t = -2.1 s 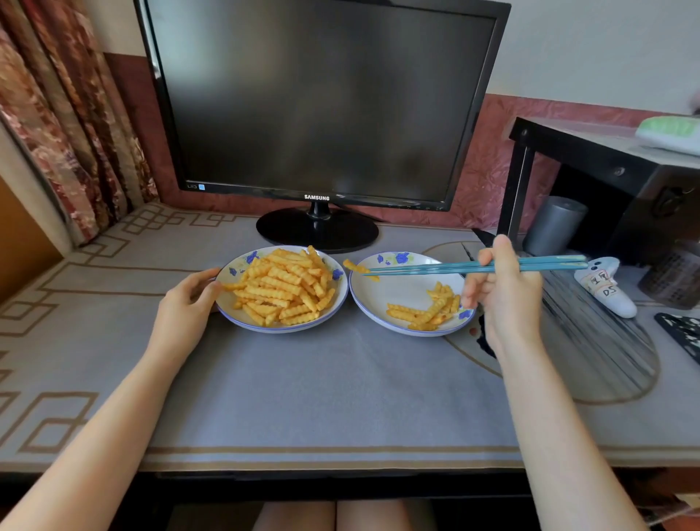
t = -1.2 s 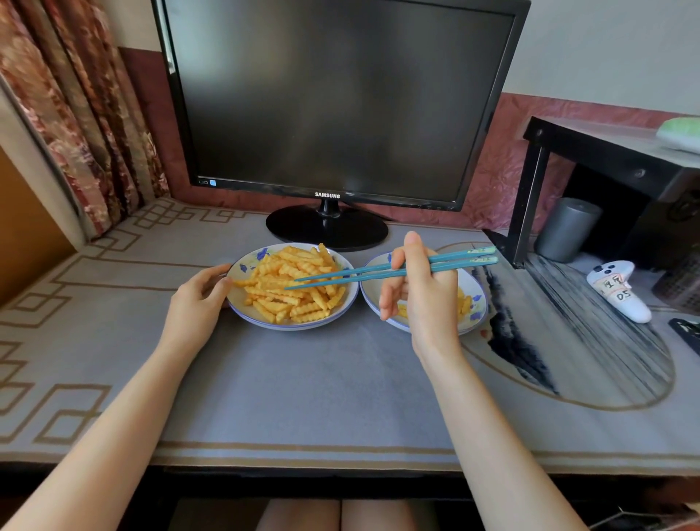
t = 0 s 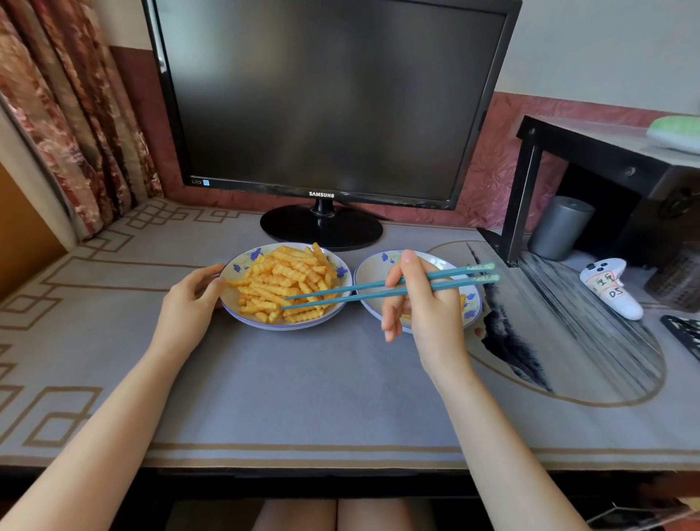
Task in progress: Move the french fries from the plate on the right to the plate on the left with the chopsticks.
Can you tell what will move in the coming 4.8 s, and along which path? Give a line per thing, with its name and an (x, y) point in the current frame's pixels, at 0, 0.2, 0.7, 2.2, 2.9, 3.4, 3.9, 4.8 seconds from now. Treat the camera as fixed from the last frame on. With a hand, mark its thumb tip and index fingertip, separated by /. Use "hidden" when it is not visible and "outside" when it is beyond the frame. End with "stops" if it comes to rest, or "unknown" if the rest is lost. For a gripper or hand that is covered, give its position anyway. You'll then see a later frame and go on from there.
pair of teal chopsticks: (390, 288) (389, 287) (509, 286) (484, 284) (485, 286) (488, 280) (418, 237) (379, 248)
long crinkle-cut fry: hidden hidden hidden (388, 285) (389, 293) (387, 272) (314, 234) (275, 258)
right hand: (407, 254)/(391, 289) (404, 254)/(388, 289) (525, 256)/(507, 283) (506, 260)/(486, 282) (496, 255)/(476, 283) (510, 253)/(487, 278) (441, 207)/(421, 239) (394, 221)/(376, 246)

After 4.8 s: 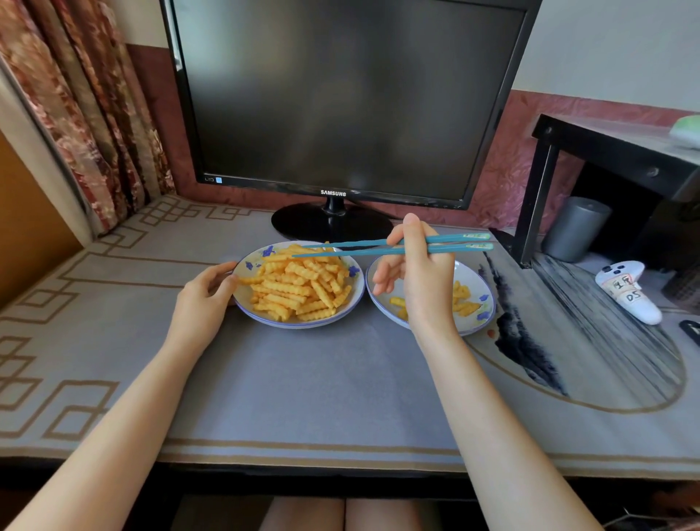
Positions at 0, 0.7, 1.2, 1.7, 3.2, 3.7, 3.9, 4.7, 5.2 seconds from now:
pair of teal chopsticks: (394, 247) (501, 273) (527, 301) (498, 271) (510, 275) (509, 294) (503, 296) (442, 254) (441, 261)
long crinkle-cut fry: (399, 302) (399, 302) (433, 319) (389, 271) (339, 253) stops
short crinkle-cut fry: (404, 313) (404, 313) (404, 313) (404, 313) (404, 313) (408, 316) (407, 314) (347, 255) hidden
right hand: (410, 220)/(391, 246) (516, 246)/(499, 271) (547, 265)/(526, 297) (525, 240)/(502, 271) (520, 244)/(503, 276) (511, 263)/(498, 299) (505, 268)/(492, 300) (455, 225)/(435, 254) (456, 235)/(434, 260)

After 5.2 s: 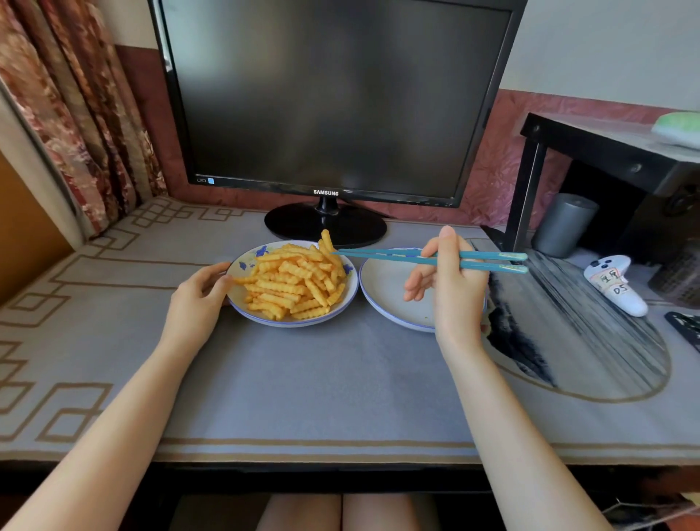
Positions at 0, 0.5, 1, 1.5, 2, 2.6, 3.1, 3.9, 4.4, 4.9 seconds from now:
pair of teal chopsticks: (432, 257) (522, 287) (541, 290) (526, 288) (428, 248) (440, 251) (537, 277) (509, 272) (443, 264) (428, 280)
short crinkle-cut fry: hidden hidden (449, 290) (427, 282) (331, 247) hidden hidden hidden hidden hidden
short crinkle-cut fry: hidden hidden hidden hidden hidden hidden (437, 287) (403, 265) (333, 261) hidden
right hand: (446, 232)/(425, 257) (537, 261)/(513, 285) (553, 261)/(530, 287) (546, 259)/(521, 288) (445, 220)/(425, 249) (459, 223)/(439, 250) (554, 250)/(528, 274) (532, 245)/(509, 271) (463, 233)/(444, 264) (444, 248)/(430, 280)

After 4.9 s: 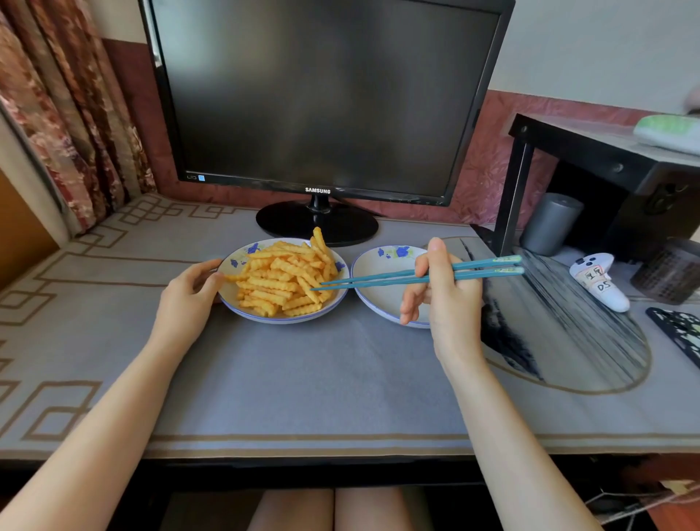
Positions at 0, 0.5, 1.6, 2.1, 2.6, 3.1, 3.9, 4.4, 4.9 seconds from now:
pair of teal chopsticks: (419, 276) (427, 275) (526, 298) (518, 294) (412, 269) (448, 279) (576, 294) (546, 270) (522, 254)
short crinkle-cut fry: hidden hidden (439, 297) (417, 287) (311, 276) hidden hidden hidden hidden
short crinkle-cut fry: hidden hidden hidden hidden hidden hidden (453, 301) (449, 300) (408, 274)
right hand: (435, 244)/(421, 276) (446, 244)/(428, 274) (535, 269)/(512, 299) (539, 266)/(511, 292) (435, 238)/(417, 266) (468, 250)/(449, 276) (598, 264)/(567, 288) (563, 237)/(542, 263) (538, 221)/(517, 250)

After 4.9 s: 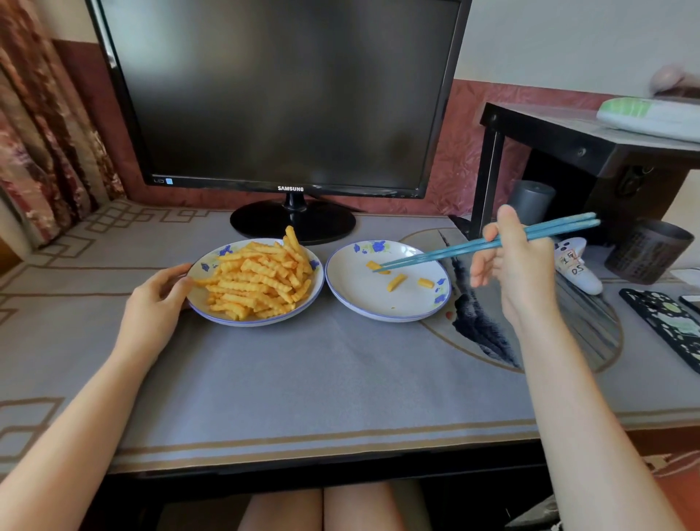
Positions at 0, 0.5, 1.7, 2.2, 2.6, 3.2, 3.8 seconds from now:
pair of teal chopsticks: (489, 243) (380, 252) (509, 253) (483, 261) (444, 252) (342, 264) (484, 263)
short crinkle-cut fry: (378, 268) (286, 276) hidden hidden hidden hidden hidden
short crinkle-cut fry: (396, 282) (396, 282) (396, 282) (394, 282) (335, 262) (243, 287) hidden
right hand: (504, 209)/(484, 239) (399, 219)/(383, 250) (524, 225)/(502, 251) (495, 229)/(475, 260) (464, 224)/(446, 250) (358, 232)/(343, 265) (499, 236)/(480, 260)

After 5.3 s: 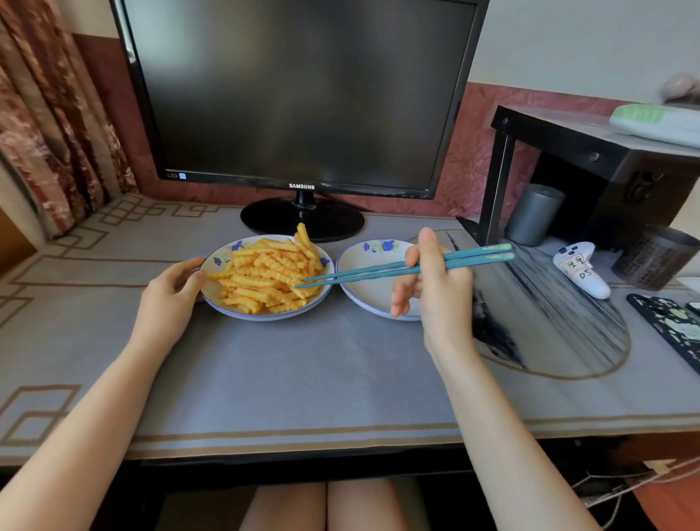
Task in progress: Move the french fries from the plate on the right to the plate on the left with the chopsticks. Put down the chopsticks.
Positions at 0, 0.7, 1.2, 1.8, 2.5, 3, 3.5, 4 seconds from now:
pair of teal chopsticks: (406, 268) (388, 273) (416, 275) (469, 276) (474, 282) (489, 304) (491, 320) (491, 321)
left hand: (200, 273)/(208, 261) (200, 273)/(207, 261) (197, 270)/(205, 261) (416, 292)/(427, 302) (450, 255)/(453, 261) (485, 293)/(485, 286) (485, 342)/(487, 347) (483, 352)/(489, 358)
right hand: (426, 235)/(411, 266) (406, 241)/(392, 272) (439, 243)/(421, 270) (493, 250)/(470, 274) (549, 292)/(517, 281) (499, 337)/(501, 333) (502, 337)/(502, 353) (503, 337)/(512, 341)

